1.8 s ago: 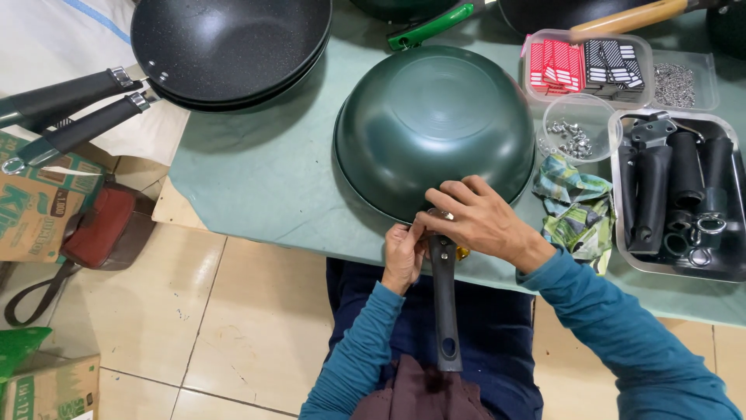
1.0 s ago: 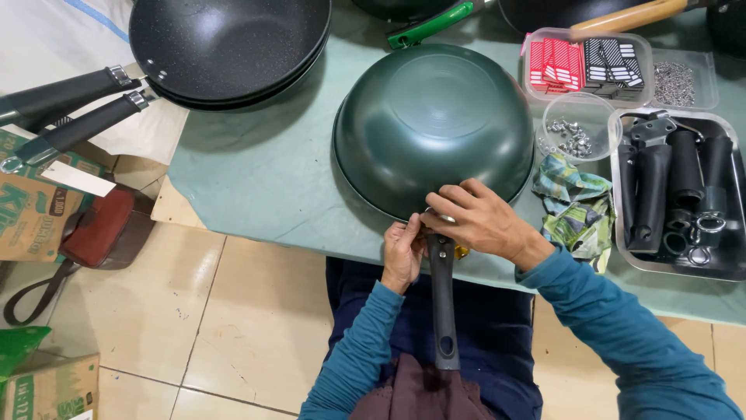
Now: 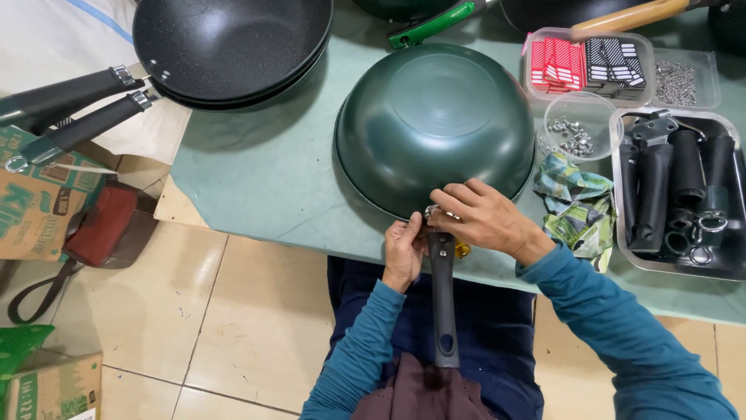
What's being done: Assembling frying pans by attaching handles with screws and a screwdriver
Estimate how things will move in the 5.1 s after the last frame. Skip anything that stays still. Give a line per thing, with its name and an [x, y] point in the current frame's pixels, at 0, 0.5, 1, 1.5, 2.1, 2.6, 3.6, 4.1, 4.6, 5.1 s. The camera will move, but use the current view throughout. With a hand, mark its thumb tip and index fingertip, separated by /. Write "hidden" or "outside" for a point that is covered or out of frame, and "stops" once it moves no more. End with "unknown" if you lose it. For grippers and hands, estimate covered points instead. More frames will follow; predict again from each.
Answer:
right hand: [431, 211]/[440, 215] [428, 218]/[432, 211] [428, 215]/[434, 215] [428, 219]/[440, 217] [431, 217]/[438, 216] [429, 214]/[438, 218] [423, 223]/[434, 224] [522, 219]/[541, 210] [479, 218]/[500, 194] [445, 246]/[462, 230]

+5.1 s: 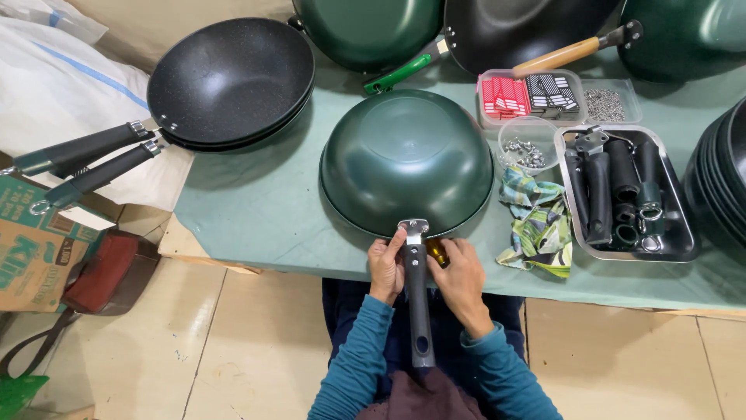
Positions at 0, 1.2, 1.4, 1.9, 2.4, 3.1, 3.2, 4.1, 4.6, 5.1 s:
green wok with black interior and dark handle: [407, 166] [408, 165] [406, 165] [411, 171] [411, 179] [430, 214] [431, 214] [445, 197] [430, 168] [428, 162]
yellow-handled screwdriver: [435, 249] [515, 241] stops
left hand: [404, 233]/[401, 229] [403, 234]/[401, 229] [396, 236]/[395, 232] [378, 251]/[348, 229] [363, 233]/[350, 213] [340, 242]/[335, 213] [340, 241]/[334, 213] [348, 236]/[344, 201] [334, 217]/[325, 186] [339, 201]/[333, 204]
right hand: [427, 256]/[440, 241] [477, 215]/[482, 204] [469, 216]/[474, 207] [460, 226]/[467, 221] [451, 236]/[452, 234] [546, 184]/[540, 166] [535, 190]/[534, 168] [575, 158]/[562, 158] [552, 109]/[544, 112] [511, 66]/[524, 63]

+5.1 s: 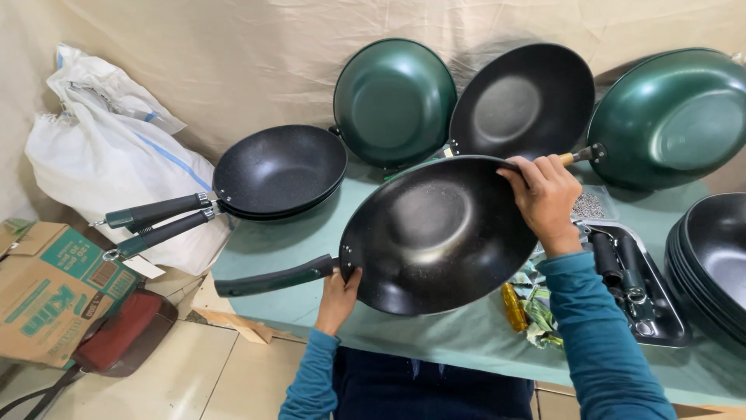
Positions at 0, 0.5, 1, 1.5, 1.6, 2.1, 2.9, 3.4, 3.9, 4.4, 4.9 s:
green wok with black interior and dark handle: [439, 236] [436, 244] [433, 256] [437, 260] [438, 260] [438, 257] stops
yellow-handled screwdriver: [509, 295] [509, 295] [509, 295] [509, 295] [509, 295] [509, 295] [501, 262] [545, 245] [411, 172] [384, 161] [379, 164]
left hand: [358, 268]/[352, 271] [359, 268]/[356, 272] [360, 273]/[359, 274] [363, 269]/[363, 270] [363, 269]/[364, 270] [354, 242]/[358, 254] [336, 242]/[349, 236] [334, 243]/[346, 237] [334, 234]/[345, 234] stops
right hand: [504, 165]/[513, 163] [486, 172]/[490, 159] [480, 192]/[477, 176] [500, 216]/[496, 203] [506, 219]/[501, 207] [535, 293]/[530, 281] [529, 322]/[529, 303] [586, 346]/[596, 321] [439, 257]/[438, 247] [419, 244]/[417, 234] [416, 247]/[413, 235]

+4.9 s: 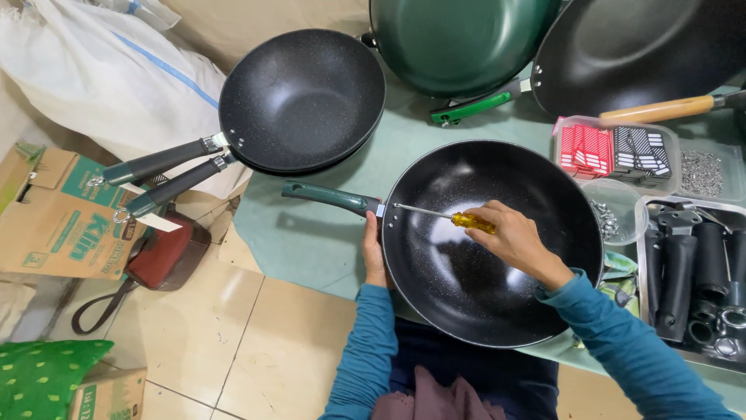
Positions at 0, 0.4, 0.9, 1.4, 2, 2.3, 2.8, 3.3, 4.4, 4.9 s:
right hand: [468, 234]/[466, 215] [466, 234]/[463, 215] [470, 233]/[467, 213] [470, 233]/[467, 214] [470, 231]/[467, 214] [471, 232]/[465, 210] [462, 228]/[460, 210] [470, 227]/[468, 209] [487, 224]/[482, 198] [481, 231]/[476, 201]

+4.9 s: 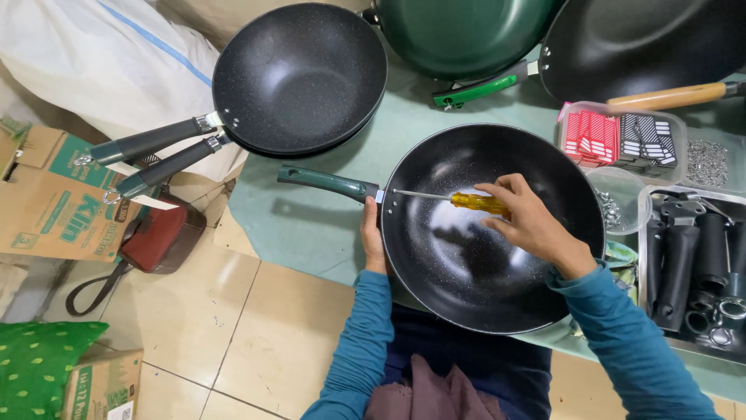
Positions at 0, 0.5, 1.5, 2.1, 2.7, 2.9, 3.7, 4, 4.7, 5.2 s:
right hand: [483, 219]/[479, 188] [486, 214]/[485, 192] [487, 218]/[485, 186] [486, 208]/[484, 185] [486, 201]/[483, 191] [483, 218]/[480, 184] [480, 213]/[482, 186] stops

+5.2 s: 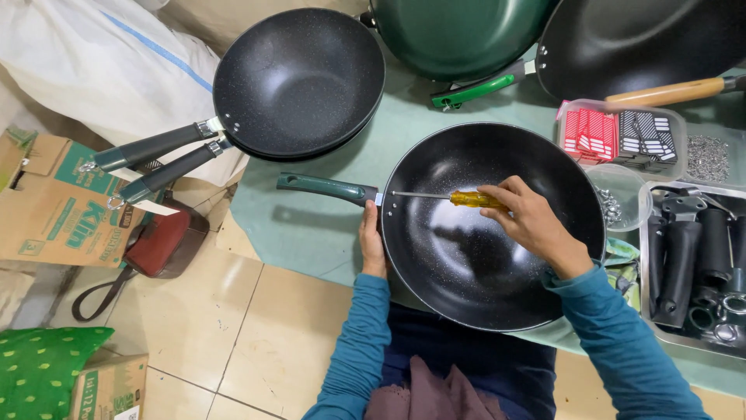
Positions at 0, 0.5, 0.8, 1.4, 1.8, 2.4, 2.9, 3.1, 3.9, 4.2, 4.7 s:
yellow-handled screwdriver: [453, 198] [451, 197] [453, 198] [453, 203] [451, 200] [452, 200] [452, 201] [452, 203] [458, 213] stops
left hand: [370, 199]/[379, 197] [371, 201]/[380, 198] [371, 201]/[381, 199] [371, 197]/[380, 195] [372, 200]/[382, 201] [371, 200]/[382, 201] [371, 200]/[381, 200] [371, 200]/[381, 198] [372, 210]/[381, 206] [374, 210]/[384, 210] [377, 206]/[387, 213]
right hand: [482, 210]/[480, 190] [483, 211]/[481, 191] [482, 208]/[481, 190] [478, 222]/[478, 194] [477, 211]/[482, 194] [477, 216]/[480, 193] [476, 211]/[480, 196] [475, 213]/[479, 197] [484, 225]/[485, 206] stops

